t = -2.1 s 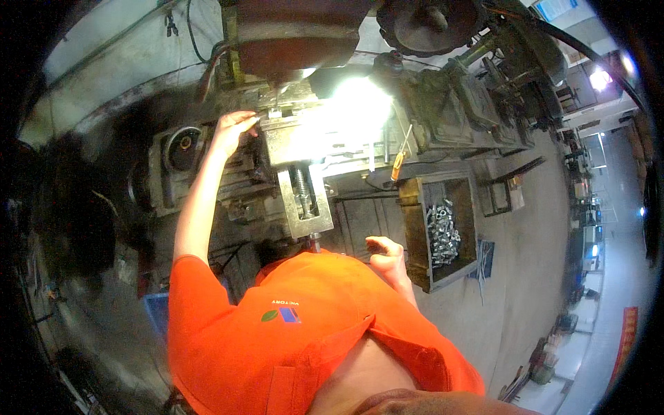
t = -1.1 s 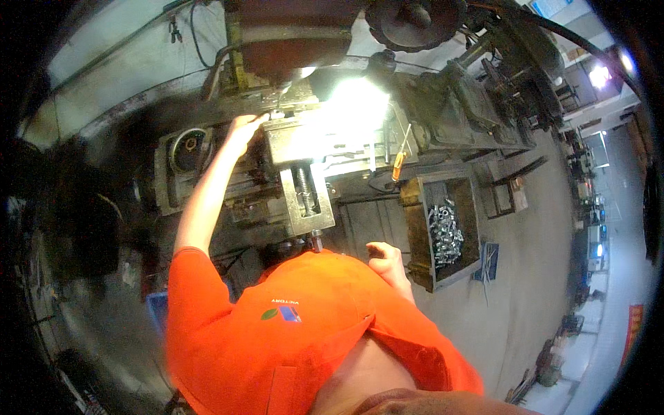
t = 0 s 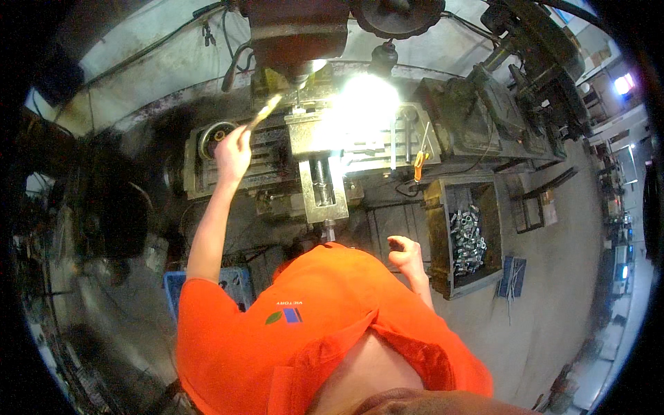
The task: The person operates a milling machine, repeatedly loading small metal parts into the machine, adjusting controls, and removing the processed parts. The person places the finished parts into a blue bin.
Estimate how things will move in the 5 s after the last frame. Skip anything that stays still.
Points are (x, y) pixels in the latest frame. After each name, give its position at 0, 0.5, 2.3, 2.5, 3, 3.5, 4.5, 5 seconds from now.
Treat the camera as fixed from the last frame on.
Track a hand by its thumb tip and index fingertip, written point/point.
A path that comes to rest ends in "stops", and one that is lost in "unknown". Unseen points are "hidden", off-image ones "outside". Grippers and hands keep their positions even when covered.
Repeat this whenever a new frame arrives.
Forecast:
small wooden-handled brush: (260, 115) (278, 115) (218, 146) (221, 143) (226, 145) stops
left hand: (247, 131)/(244, 126) (269, 122)/(266, 118) (219, 154)/(216, 146) (215, 154)/(216, 147) (219, 158)/(222, 152) (206, 174)/(203, 170) (286, 131)/(288, 115) (275, 125)/(282, 107)
right hand: (394, 251)/(391, 239) (393, 258)/(390, 245) (392, 253)/(390, 241) (392, 253)/(389, 241) (390, 254)/(388, 241) (394, 253)/(392, 240) (442, 227)/(442, 208) unknown

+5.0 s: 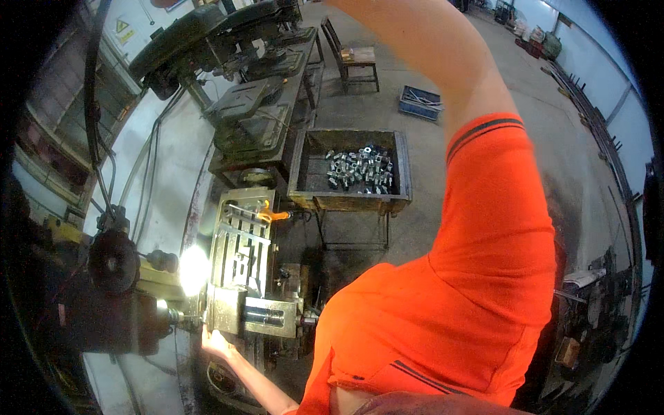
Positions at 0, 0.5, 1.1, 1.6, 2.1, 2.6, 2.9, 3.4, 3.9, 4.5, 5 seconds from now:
long black machine feed lever: hidden (200, 123) (237, 129) (238, 145) (235, 162) (229, 188) (231, 195) (229, 201) (226, 204) (224, 210) (221, 214)
left hand: (216, 335)/(202, 325) (219, 331)/(208, 322) (219, 327)/(208, 321) (219, 326)/(209, 321) (219, 342)/(211, 338) (338, 371)/(336, 368) (358, 368)/(356, 363) (353, 367)/(351, 363) (355, 369)/(352, 363) (344, 365)/(343, 361) (313, 380)/(307, 376)

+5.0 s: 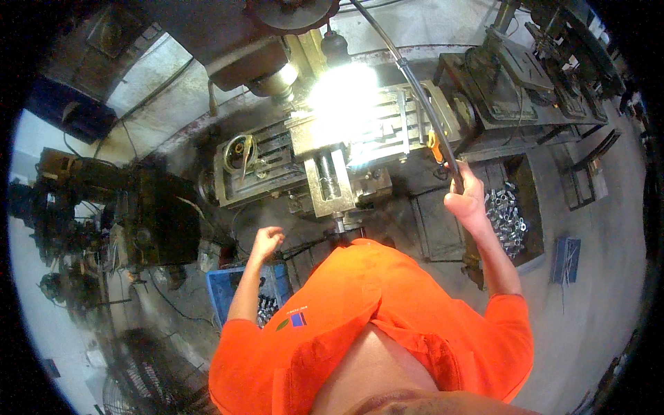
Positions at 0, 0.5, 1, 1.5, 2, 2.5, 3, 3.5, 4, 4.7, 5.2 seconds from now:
long black machine feed lever: (418, 90) (407, 82) (436, 91) hidden hidden hidden hidden hidden hidden hidden hidden
small silver metal fitting: (295, 116) (295, 116) (297, 115) (295, 116) (296, 116) (337, 151) (407, 180) (434, 208) (499, 205) hidden hidden
left hand: (279, 236)/(281, 229) (274, 156)/(279, 149) (288, 124)/(291, 115) (289, 117)/(290, 118) (289, 115)/(286, 118) (327, 147)/(331, 145) (393, 176)/(396, 176) (426, 201)/(426, 212) (298, 212)/(301, 206) (272, 281)/(270, 278) (276, 278)/(276, 278)
right hand: (450, 194)/(449, 166) (432, 172)/(433, 151) (472, 198)/(472, 162) (556, 239)/(551, 212) (500, 225)/(501, 203) (390, 216)/(383, 193) (390, 213)/(391, 190) (442, 227)/(435, 213) (493, 212)/(501, 201) (425, 222)/(418, 213) (414, 236)/(410, 228)

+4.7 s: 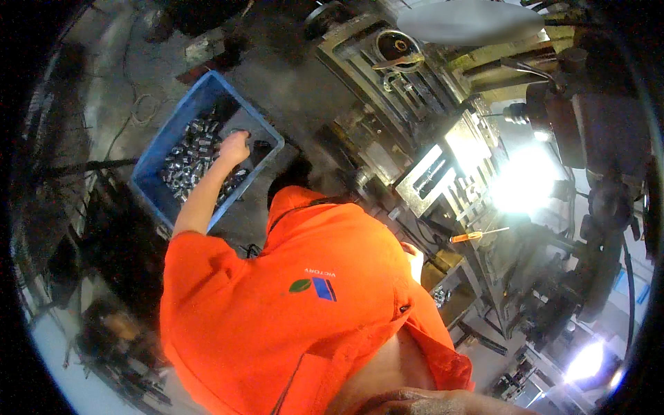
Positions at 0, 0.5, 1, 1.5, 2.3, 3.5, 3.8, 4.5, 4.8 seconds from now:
small silver metal fitting: hidden (230, 138) (321, 110) (459, 206) (454, 157) (465, 112) stops
left hand: (245, 144)/(245, 138) (245, 140)/(244, 139) (310, 104)/(308, 98) (437, 195)/(445, 187) (436, 148)/(440, 149) (451, 100)/(451, 101) (454, 95)/(452, 98) (435, 84)/(434, 81) (379, 68)/(385, 48)
right hand: (401, 255)/(402, 241) (387, 254)/(388, 243) (404, 255)/(404, 242) (433, 230)/(445, 212) (440, 213)/(451, 196) (406, 260)/(411, 246) (404, 266)/(410, 252) (405, 264)/(411, 252) (396, 260)/(402, 247)

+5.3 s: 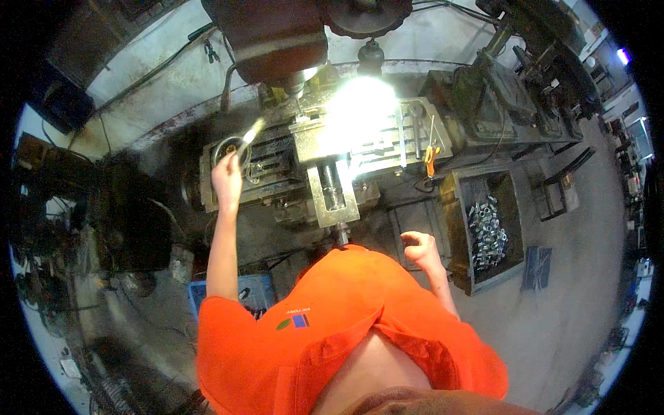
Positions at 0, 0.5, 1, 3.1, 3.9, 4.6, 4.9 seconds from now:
small wooden-handled brush: (246, 140) (280, 128) (231, 159) (244, 160) stops
long black machine feed lever: outside outside outside (552, 88) (453, 118) (456, 111) (456, 113)
left hand: (234, 157)/(235, 154) (272, 133)/(270, 129) (228, 168)/(226, 164) (296, 136)/(294, 121) (281, 145)/(289, 127) (289, 289)/(287, 286) (309, 302)/(307, 299)
right hand: (409, 248)/(404, 235) (410, 251)/(405, 239) (410, 247)/(406, 234) (613, 203)/(626, 150) (482, 226)/(480, 192) stops

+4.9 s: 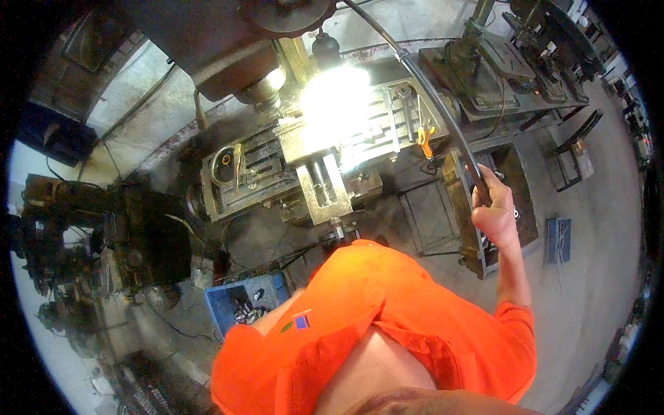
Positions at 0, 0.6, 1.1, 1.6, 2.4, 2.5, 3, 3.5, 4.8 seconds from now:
long black machine feed lever: (431, 90) (423, 88) (418, 87) (413, 87) (407, 87) (405, 86) (396, 82) (412, 82) hidden
left hand: (320, 296)/(319, 293) (323, 296)/(320, 294) (296, 276)/(294, 273) (307, 286)/(305, 281) (304, 283)/(305, 280) (304, 282)/(305, 279) (287, 230)/(289, 226) (269, 124)/(271, 127) (273, 123)/(273, 123)
right hand: (477, 208)/(470, 169) (472, 202)/(464, 166) (468, 199)/(462, 164) (465, 199)/(456, 163) (452, 193)/(449, 161) (450, 191)/(449, 161) (429, 173)/(428, 149) (448, 179)/(448, 151) (471, 232)/(470, 216)

